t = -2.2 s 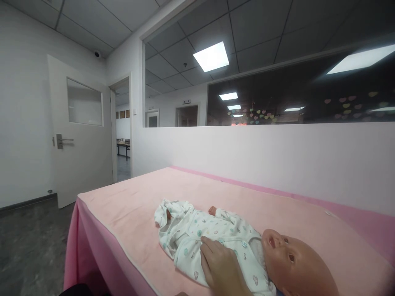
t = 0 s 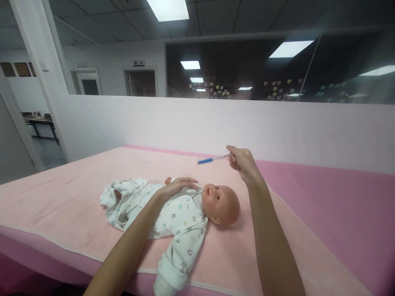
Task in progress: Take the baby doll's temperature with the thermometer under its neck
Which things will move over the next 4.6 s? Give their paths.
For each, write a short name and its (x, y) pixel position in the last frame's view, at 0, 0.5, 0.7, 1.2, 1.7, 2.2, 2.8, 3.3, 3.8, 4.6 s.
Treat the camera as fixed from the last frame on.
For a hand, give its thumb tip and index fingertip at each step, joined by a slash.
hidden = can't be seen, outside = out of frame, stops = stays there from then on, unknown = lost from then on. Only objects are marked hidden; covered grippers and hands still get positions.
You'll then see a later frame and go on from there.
thermometer with blue tip: (214, 159) (212, 165) (218, 184) (218, 232) (216, 230) stops
left hand: (193, 181)/(198, 188) (195, 196)/(200, 192) (193, 205)/(200, 199) (189, 201)/(197, 190) (185, 201)/(194, 190) (183, 197)/(193, 186) (184, 199)/(194, 185) (184, 201)/(194, 188) (185, 200)/(191, 194) (185, 199)/(193, 191)
right hand: (228, 147)/(237, 159) (224, 145)/(239, 159) (228, 145)/(243, 166) (234, 241)/(230, 244) (188, 193)/(183, 193) (188, 198)/(180, 189) (190, 201)/(178, 201) (187, 205)/(178, 208) (189, 204)/(179, 209) (188, 208)/(179, 205)

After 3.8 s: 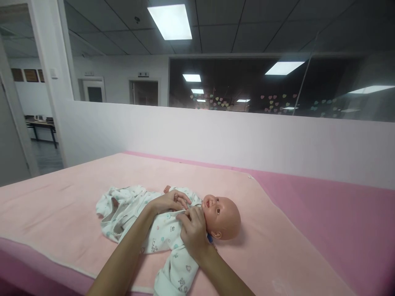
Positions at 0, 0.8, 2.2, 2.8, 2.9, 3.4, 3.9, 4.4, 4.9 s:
left hand: (184, 210)/(190, 204) (185, 209)/(192, 201) (184, 209)/(192, 199) (185, 208)/(193, 199) (186, 208)/(193, 200) (185, 207)/(190, 202) (183, 214)/(196, 200) (184, 211)/(194, 196) (184, 211)/(194, 195)
right hand: (188, 215)/(178, 219) (187, 218)/(178, 215) (185, 215)/(177, 207) (189, 216)/(177, 208) (189, 214)/(178, 203) (189, 213)/(180, 203) (189, 212)/(179, 204) (188, 214)/(177, 207) (189, 210)/(178, 204)

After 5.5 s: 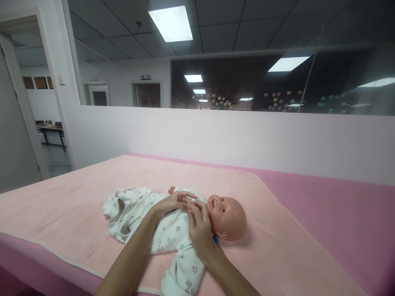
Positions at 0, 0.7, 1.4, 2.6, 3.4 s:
left hand: (189, 209)/(198, 196) (188, 209)/(197, 197) (176, 217)/(187, 199) (175, 213)/(184, 200) (176, 215)/(185, 202)
right hand: (192, 210)/(185, 203) (193, 211)/(185, 202) (195, 211)/(185, 204) (175, 216)/(173, 216) (176, 216)/(177, 218)

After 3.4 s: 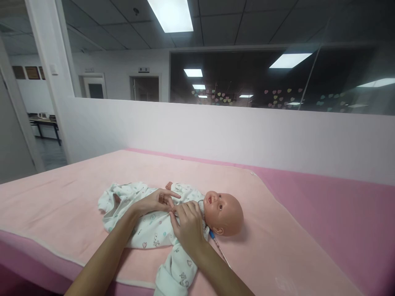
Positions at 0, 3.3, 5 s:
thermometer with blue tip: (219, 247) (235, 231) hidden
left hand: (172, 210)/(182, 198) (190, 216)/(196, 203) (188, 189)/(188, 191)
right hand: (173, 211)/(173, 213) (261, 240)/(255, 239) (191, 192)/(188, 193)

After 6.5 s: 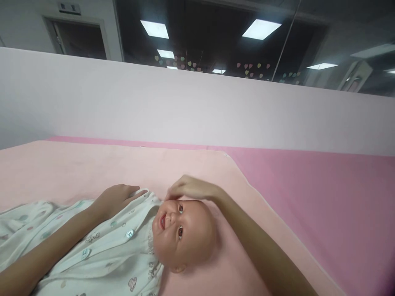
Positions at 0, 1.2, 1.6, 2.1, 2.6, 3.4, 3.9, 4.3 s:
right hand: (169, 190)/(170, 200) (153, 203)/(153, 213) (154, 200)/(150, 210) (152, 207)/(151, 216) (154, 200)/(152, 212) (153, 204)/(152, 214) (152, 208)/(154, 217) (163, 183)/(153, 183)

